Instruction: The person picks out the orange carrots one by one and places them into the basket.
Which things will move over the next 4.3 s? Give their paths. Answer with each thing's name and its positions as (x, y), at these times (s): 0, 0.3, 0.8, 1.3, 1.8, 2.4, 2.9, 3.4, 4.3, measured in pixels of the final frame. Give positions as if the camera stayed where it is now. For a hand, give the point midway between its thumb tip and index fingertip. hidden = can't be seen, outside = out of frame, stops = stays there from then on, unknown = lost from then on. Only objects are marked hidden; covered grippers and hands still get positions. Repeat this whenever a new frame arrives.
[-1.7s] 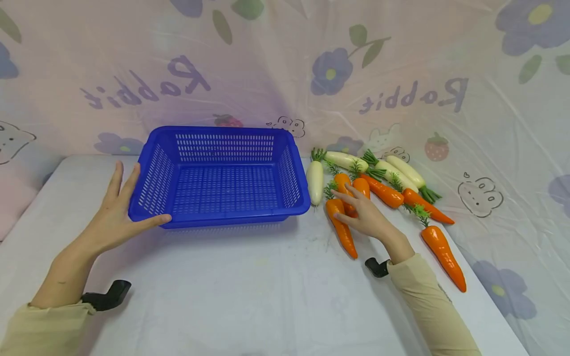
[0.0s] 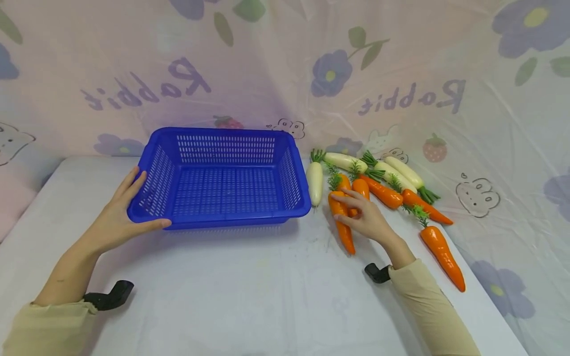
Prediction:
orange carrot with green top: (342, 220) (342, 215) (338, 206) (329, 190) (325, 178) (304, 166) (282, 160) (261, 151) (226, 149)
right hand: (337, 208) (339, 203) (334, 194) (328, 176) (323, 163) (299, 149) (277, 143) (254, 134) (216, 130)

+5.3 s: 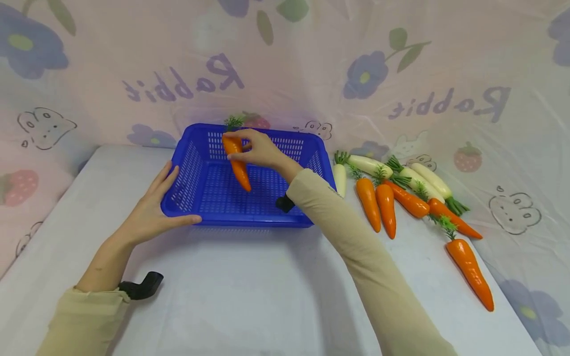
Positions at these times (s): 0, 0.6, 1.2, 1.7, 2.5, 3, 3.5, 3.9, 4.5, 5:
orange carrot with green top: (237, 161) (224, 170) (217, 178) (213, 185) (205, 186) stops
right hand: (227, 146) (215, 159) (209, 168) (205, 175) (206, 169) (211, 163) (222, 153) (235, 151) (263, 150) (284, 153)

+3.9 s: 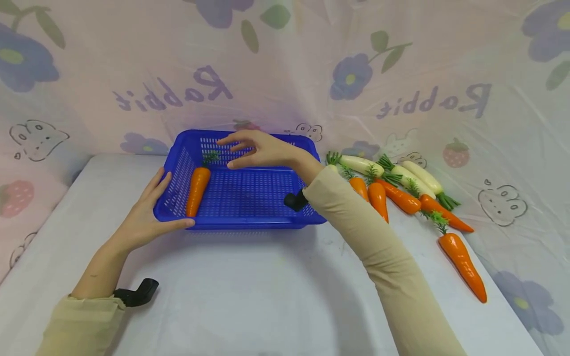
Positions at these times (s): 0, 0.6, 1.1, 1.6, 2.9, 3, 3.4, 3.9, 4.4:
orange carrot with green top: (361, 192) (361, 192) (361, 192) (361, 192) (361, 192) (361, 192) (361, 192) (358, 208) (351, 209)
right hand: (224, 155) (252, 154) (272, 156) (294, 155) (343, 170) (344, 171) (346, 182) (351, 190) (345, 192)

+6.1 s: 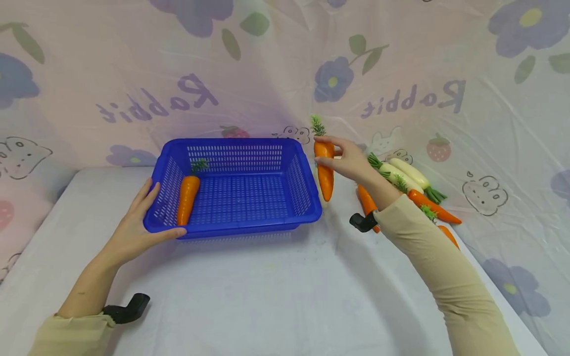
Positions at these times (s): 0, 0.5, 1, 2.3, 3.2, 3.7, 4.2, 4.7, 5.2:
orange carrot with green top: (325, 168) (309, 164) (286, 165) (246, 174) (230, 185) (222, 193) (208, 198) stops
right hand: (319, 148) (301, 145) (275, 146) (232, 159) (217, 173) (212, 181) (207, 186) (207, 183) (221, 165)

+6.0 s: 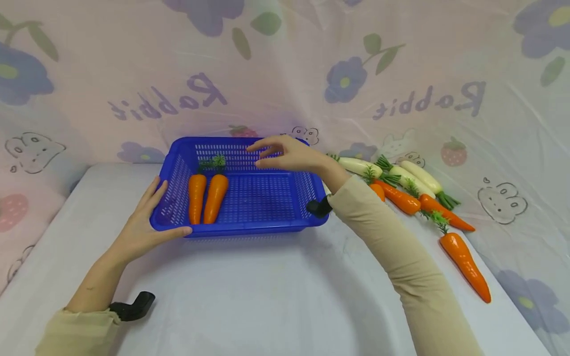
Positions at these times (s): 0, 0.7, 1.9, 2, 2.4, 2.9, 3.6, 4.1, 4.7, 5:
orange carrot with green top: (379, 195) (379, 195) (379, 195) (379, 195) (379, 195) (379, 212) (369, 211) (363, 212) (360, 199) (357, 188)
right hand: (254, 159) (297, 160) (351, 180) (352, 181) (357, 187) (364, 195) (366, 200) (361, 200) (358, 186) (355, 174)

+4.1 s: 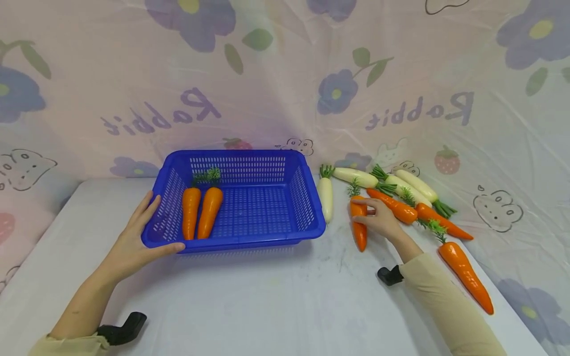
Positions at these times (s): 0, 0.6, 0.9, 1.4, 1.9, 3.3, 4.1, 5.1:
orange carrot with green top: (359, 222) (355, 207) (352, 196) (339, 182) (326, 174) (270, 172) (250, 176) (238, 193)
right hand: (357, 210) (354, 195) (350, 183) (337, 168) (323, 160) (263, 158) (243, 164) (232, 184)

